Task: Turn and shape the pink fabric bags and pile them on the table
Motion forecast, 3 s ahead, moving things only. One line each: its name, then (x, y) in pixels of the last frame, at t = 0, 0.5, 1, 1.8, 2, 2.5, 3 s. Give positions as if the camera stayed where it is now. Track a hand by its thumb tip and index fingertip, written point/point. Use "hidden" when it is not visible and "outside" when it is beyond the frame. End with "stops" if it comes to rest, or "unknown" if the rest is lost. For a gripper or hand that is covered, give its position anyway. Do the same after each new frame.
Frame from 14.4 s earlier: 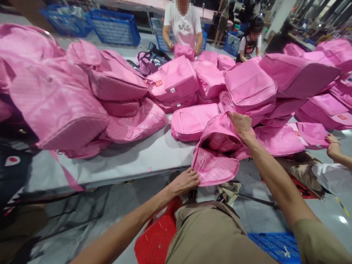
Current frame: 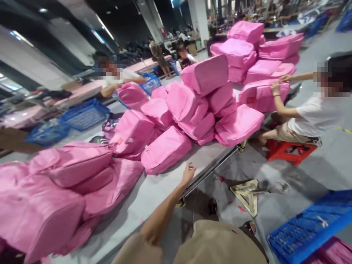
pink fabric bag: (166, 150) (161, 148) (157, 161) (164, 184) (164, 183) (167, 183) (161, 171)
left hand: (196, 166)/(193, 163) (159, 157)/(160, 159) (151, 172)/(153, 172) (167, 190)/(166, 188) (168, 189)/(168, 187) (172, 191)/(171, 189) (173, 190)/(178, 183)

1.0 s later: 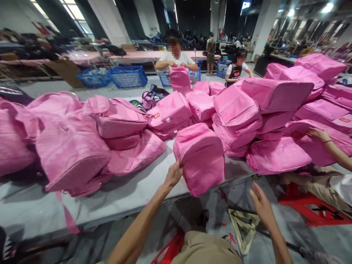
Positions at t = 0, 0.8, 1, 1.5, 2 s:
pink fabric bag: (200, 158) (215, 193) (216, 192) (220, 194) (214, 176)
left hand: (184, 162)/(185, 164) (200, 193)/(201, 190) (203, 194)/(204, 191) (208, 199)/(206, 195) (205, 196)/(213, 191)
right hand: (250, 183)/(251, 174) (238, 182)/(241, 176) (241, 184)/(244, 178) (247, 193)/(250, 187) (227, 162)/(227, 161)

